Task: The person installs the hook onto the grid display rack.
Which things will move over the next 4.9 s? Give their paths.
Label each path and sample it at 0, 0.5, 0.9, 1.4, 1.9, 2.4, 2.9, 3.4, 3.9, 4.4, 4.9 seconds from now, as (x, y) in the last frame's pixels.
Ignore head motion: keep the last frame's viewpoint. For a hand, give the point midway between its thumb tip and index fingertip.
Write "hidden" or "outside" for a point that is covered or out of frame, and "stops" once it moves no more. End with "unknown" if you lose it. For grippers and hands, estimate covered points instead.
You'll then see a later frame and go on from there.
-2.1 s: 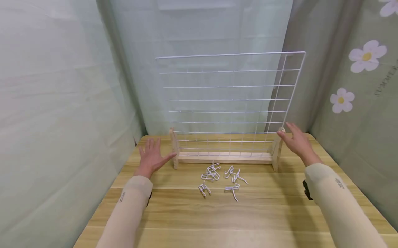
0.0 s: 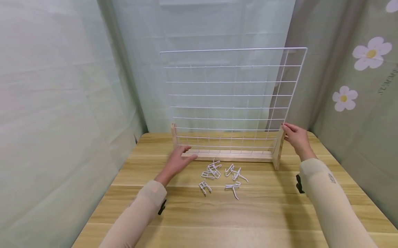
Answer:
left hand: (187, 152) (193, 162) (195, 167) (198, 174) (197, 182) (198, 185) (199, 186) (200, 185) (201, 186) (200, 187) (197, 183)

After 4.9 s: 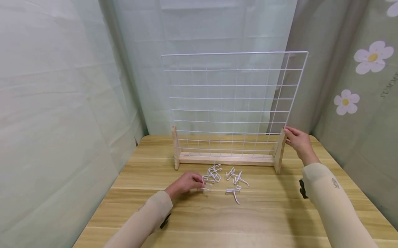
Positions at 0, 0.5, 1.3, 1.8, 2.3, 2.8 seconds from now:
white wire hook: (205, 185) (199, 174) (196, 150) (193, 136) (187, 123) (185, 116)
left hand: (198, 187) (194, 176) (189, 151) (186, 138) (179, 125) (178, 117)

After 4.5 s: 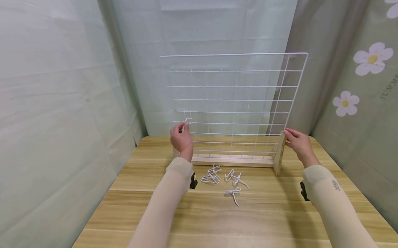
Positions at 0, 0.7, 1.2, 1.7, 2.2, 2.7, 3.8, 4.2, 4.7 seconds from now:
left hand: (179, 124) (184, 133) (189, 139) (190, 145) (191, 155) (196, 166) (201, 176) stops

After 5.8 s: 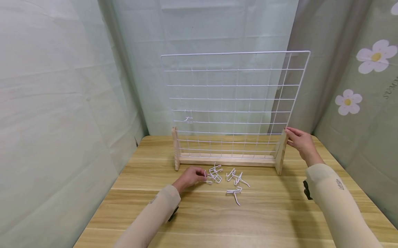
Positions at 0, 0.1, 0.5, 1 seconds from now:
white wire hook: (207, 179) (206, 178) (203, 175) (201, 167)
left hand: (200, 179) (199, 179) (196, 175) (194, 169)

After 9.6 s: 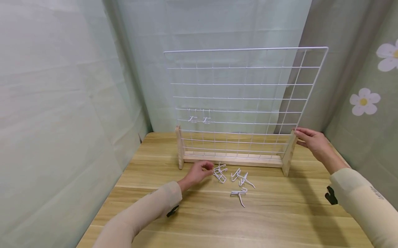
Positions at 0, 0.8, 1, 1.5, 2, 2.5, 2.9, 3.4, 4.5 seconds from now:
left hand: (207, 170) (209, 175) (209, 175) (208, 178) (211, 177) (210, 179) (210, 180) (212, 180) (210, 177)

